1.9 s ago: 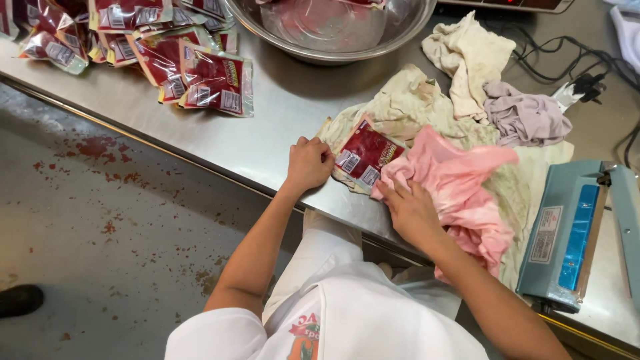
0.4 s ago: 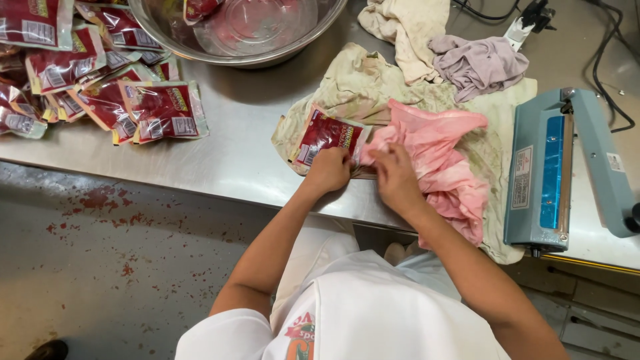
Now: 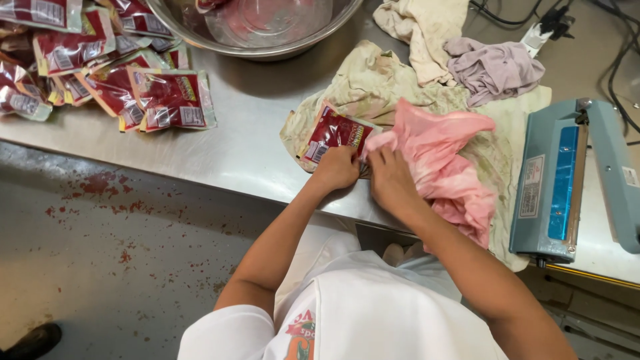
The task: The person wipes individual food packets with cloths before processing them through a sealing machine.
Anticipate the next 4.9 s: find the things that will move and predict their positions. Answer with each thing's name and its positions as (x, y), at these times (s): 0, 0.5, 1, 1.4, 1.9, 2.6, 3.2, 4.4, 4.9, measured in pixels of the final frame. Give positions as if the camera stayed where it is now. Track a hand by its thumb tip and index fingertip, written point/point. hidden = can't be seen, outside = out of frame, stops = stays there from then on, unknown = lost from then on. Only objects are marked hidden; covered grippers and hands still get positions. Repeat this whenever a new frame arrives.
red food packet: (339, 138) (340, 141) (340, 142) (340, 143) (339, 141) (319, 159) (83, 36) stops
red food packet: hidden hidden hidden hidden hidden hidden outside outside (395, 144)
pink cloth: (438, 168) (429, 168) (431, 165) (434, 166) (439, 163) (444, 163) (445, 156) (485, 170) (483, 166)
left hand: (360, 158)/(357, 162) (352, 188)/(350, 180) (351, 185)/(350, 183) (351, 185)/(353, 182) (356, 184)/(352, 178) (267, 115)/(264, 119) outside outside (391, 144)/(387, 143)
right hand: (376, 168)/(369, 156) (368, 176)/(357, 173) (367, 178)/(362, 165) (366, 162)/(370, 154) (374, 146)/(371, 141) (390, 137)/(392, 131) (383, 142)/(383, 130) (437, 128)/(439, 121) (405, 138)/(406, 133)

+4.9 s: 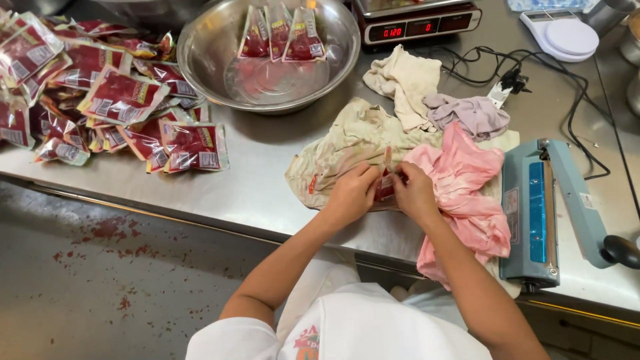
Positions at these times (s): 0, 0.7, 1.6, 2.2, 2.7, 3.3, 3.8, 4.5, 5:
red food packet: (386, 182) (390, 185) (391, 189) hidden hidden hidden (385, 206) (385, 198) (507, 280)
pink cloth: (463, 200) (463, 200) (455, 210) (385, 205) (417, 215) (399, 205) (434, 227) (454, 166) (454, 166)
left hand: (380, 180)/(376, 179) (358, 160)/(364, 165) (360, 168)/(365, 169) (364, 181)/(360, 176) (365, 178)/(368, 181) (375, 180)/(375, 179) (371, 182)/(371, 181) (370, 174)/(370, 171) (471, 269)/(492, 258)
right hand: (393, 176)/(394, 172) (417, 186)/(414, 193) (433, 173)/(444, 158) (353, 210)/(347, 145) (379, 191)/(389, 179) (376, 207)/(369, 164) (420, 197)/(422, 191) (399, 187)/(403, 189) (548, 283)/(545, 294)

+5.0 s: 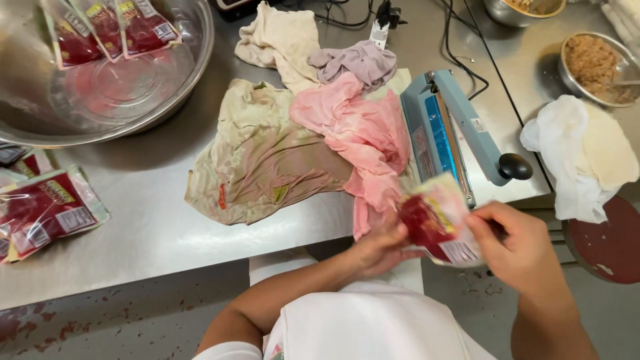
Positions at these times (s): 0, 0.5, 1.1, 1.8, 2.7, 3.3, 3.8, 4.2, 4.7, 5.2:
red food packet: (438, 222) (441, 163) (430, 141) (428, 137) (426, 142) (429, 138) (433, 134) (429, 132) (270, 186) (255, 194)
pink cloth: (362, 140) (362, 140) (362, 140) (362, 140) (362, 140) (362, 140) (362, 140) (362, 140) (358, 136) (386, 136)
left hand: (405, 230)/(421, 207) (432, 168)/(418, 151) (418, 144)/(398, 131) (422, 141)/(397, 128) (417, 145)/(396, 132) (417, 139)/(410, 133) (432, 141)/(419, 127) (421, 131)/(411, 113) (309, 141)/(268, 94) (399, 103)/(393, 85)
right hand: (471, 221)/(471, 230) (484, 154)/(484, 156) (506, 140)/(510, 121) (476, 179)/(473, 168) (491, 170)/(484, 158) (479, 180)/(471, 172) (480, 180)/(472, 174) (497, 150)/(488, 145) (360, 142)/(379, 114) (417, 95)/(416, 94)

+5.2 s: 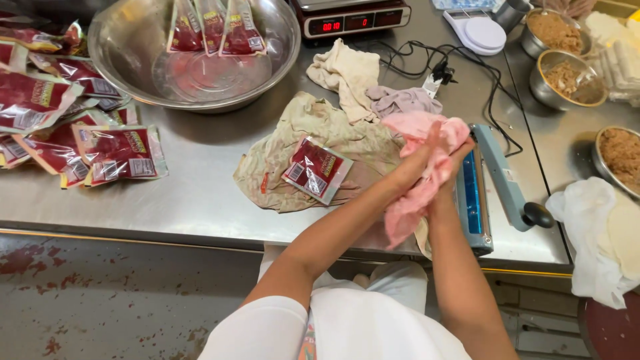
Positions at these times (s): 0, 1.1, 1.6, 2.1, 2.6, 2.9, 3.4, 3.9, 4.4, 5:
red food packet: (317, 169) (317, 169) (317, 169) (317, 169) (317, 169) (317, 169) (317, 169) (317, 169) (317, 169) (305, 160)
pink cloth: (422, 165) (425, 175) (402, 175) (405, 182) (418, 197) (423, 206) (352, 171) (355, 185) (381, 192) (398, 203)
left hand: (442, 134)/(438, 123) (297, 127)/(368, 122) (361, 141)/(404, 153) (377, 152)/(369, 142) (332, 140)/(328, 123) (284, 173)/(280, 175) (289, 167)/(284, 167) (281, 174)/(277, 167) (273, 176)/(269, 167) (320, 190)/(318, 177)
right hand: (458, 136)/(456, 137) (427, 168)/(463, 153) (387, 183)/(382, 149) (391, 188)/(402, 159) (398, 203)/(407, 192) (393, 186)/(406, 155) (317, 166)/(304, 151) (306, 198)/(297, 185) (332, 185)/(320, 169) (353, 208)/(345, 181)

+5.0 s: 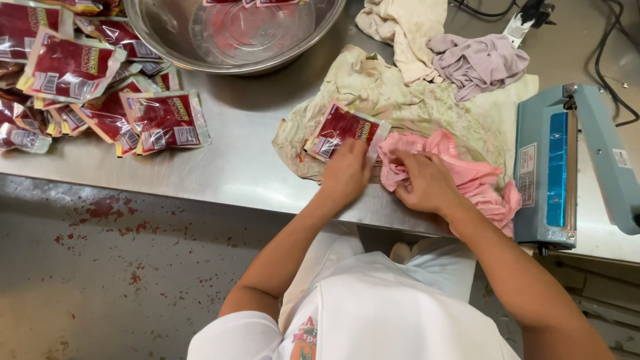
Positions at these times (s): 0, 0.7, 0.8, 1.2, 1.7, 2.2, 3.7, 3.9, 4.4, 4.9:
red food packet: (347, 135) (348, 136) (347, 133) (346, 133) (348, 136) (344, 135) (83, 151) stops
red food packet: (278, 2) (278, 2) (278, 2) (278, 2) (278, 2) (278, 2) (278, 2) outside outside (375, 105)
pink cloth: (452, 180) (460, 185) (452, 184) (452, 181) (451, 181) (455, 173) (435, 159) (430, 146) (442, 148) (485, 152)
left hand: (363, 163)/(360, 149) (365, 163)/(360, 164) (362, 157)/(359, 161) (362, 155)/(358, 161) (356, 178)/(357, 178) (359, 175)/(357, 173) outside outside outside (369, 68)/(367, 64)
right hand: (399, 185)/(392, 154) (391, 160)/(393, 144) (380, 172)/(378, 155) (378, 173)/(373, 159) (381, 180)/(369, 178) (380, 167)/(379, 135) (400, 163)/(397, 141) (400, 166)/(398, 142) (414, 142)/(412, 132) (392, 84)/(395, 71)

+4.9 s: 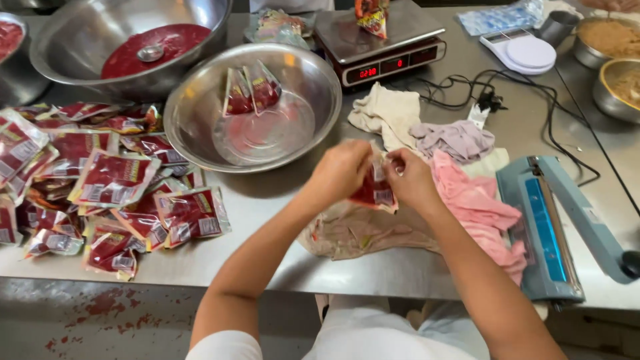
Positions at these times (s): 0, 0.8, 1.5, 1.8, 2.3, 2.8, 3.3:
red food packet: (375, 184) (404, 222) (402, 223) (403, 225) (402, 225) stops
pink cloth: (478, 215) (478, 215) (470, 208) (466, 220) (408, 252) (429, 272) (458, 243)
left hand: (367, 157)/(365, 154) (379, 208)/(380, 211) (368, 213)/(372, 211) (371, 209)/(372, 208) (376, 209)/(375, 209) (378, 217)/(378, 221) (371, 211)/(374, 213)
right hand: (385, 164)/(387, 154) (439, 225)/(437, 224) (442, 211)/(443, 196) (461, 202)/(462, 179) (373, 251)/(377, 193) (393, 228)/(392, 216) (445, 224)/(439, 180)

